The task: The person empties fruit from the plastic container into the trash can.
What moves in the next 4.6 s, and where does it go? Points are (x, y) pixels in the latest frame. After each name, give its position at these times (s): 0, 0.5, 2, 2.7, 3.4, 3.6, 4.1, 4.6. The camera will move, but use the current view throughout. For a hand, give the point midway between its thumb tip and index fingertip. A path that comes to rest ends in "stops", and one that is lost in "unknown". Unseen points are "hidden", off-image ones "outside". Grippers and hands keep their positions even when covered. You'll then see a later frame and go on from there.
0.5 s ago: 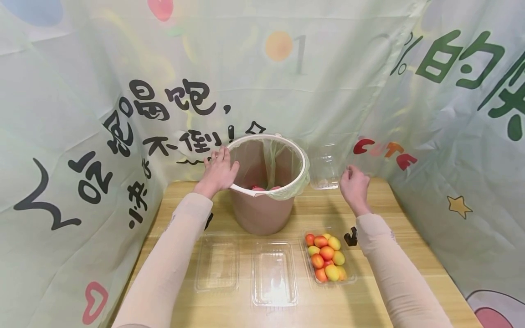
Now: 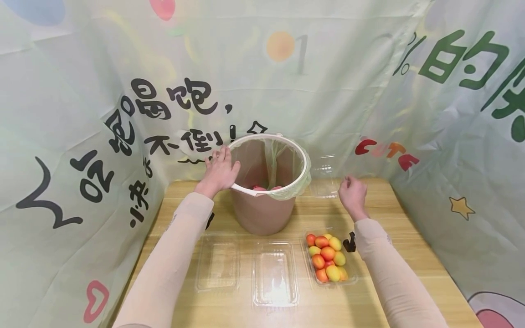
clear plastic container: (324, 177) (323, 186) (319, 203) stops
right hand: (352, 179) (351, 187) (345, 203) (345, 207) (347, 208) (347, 212) (348, 223) (346, 235)

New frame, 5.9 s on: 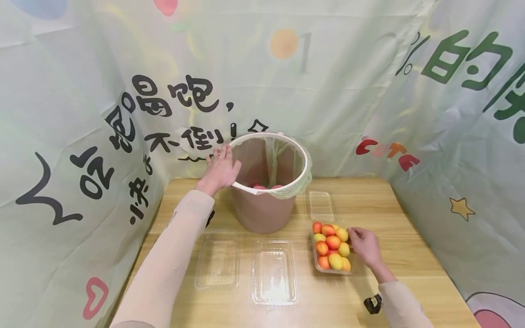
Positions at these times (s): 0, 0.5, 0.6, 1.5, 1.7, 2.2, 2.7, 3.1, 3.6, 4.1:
clear plastic container: (332, 248) (340, 214) (340, 206) (335, 169) (331, 164) (318, 153) (306, 145) (294, 144) (288, 141) (284, 138)
pile of small red and yellow fruit: (331, 247) (340, 212) (340, 204) (335, 168) (331, 163) (318, 152) (306, 145) (295, 143) (289, 140) (284, 138)
right hand: (354, 230) (365, 197) (365, 190) (361, 152) (356, 147) (343, 134) (332, 128) (321, 123) (312, 117) (304, 116)

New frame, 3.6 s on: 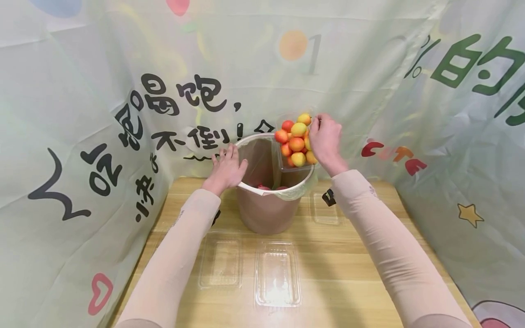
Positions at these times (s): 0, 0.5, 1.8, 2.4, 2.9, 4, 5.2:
clear plastic container: (295, 142) (291, 139) (281, 138) (279, 137) (278, 137) (292, 129) (337, 140)
pile of small red and yellow fruit: (296, 141) (292, 139) (284, 164) (276, 177) (267, 184) stops
right hand: (320, 119) (312, 117) (304, 121) (304, 121) (303, 120) (319, 115) (368, 122)

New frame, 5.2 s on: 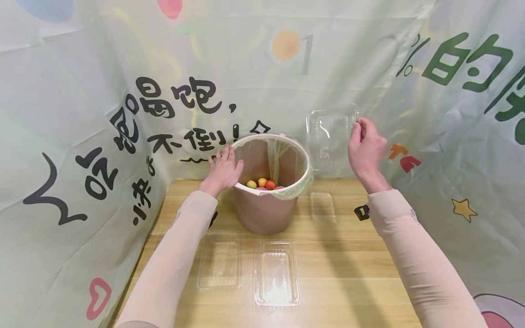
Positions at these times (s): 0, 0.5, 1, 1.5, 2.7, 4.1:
clear plastic container: (331, 139) (333, 160) (334, 184) (334, 204) (332, 242) (329, 261)
right hand: (361, 121) (363, 143) (361, 167) (359, 189) (356, 224) (352, 240)

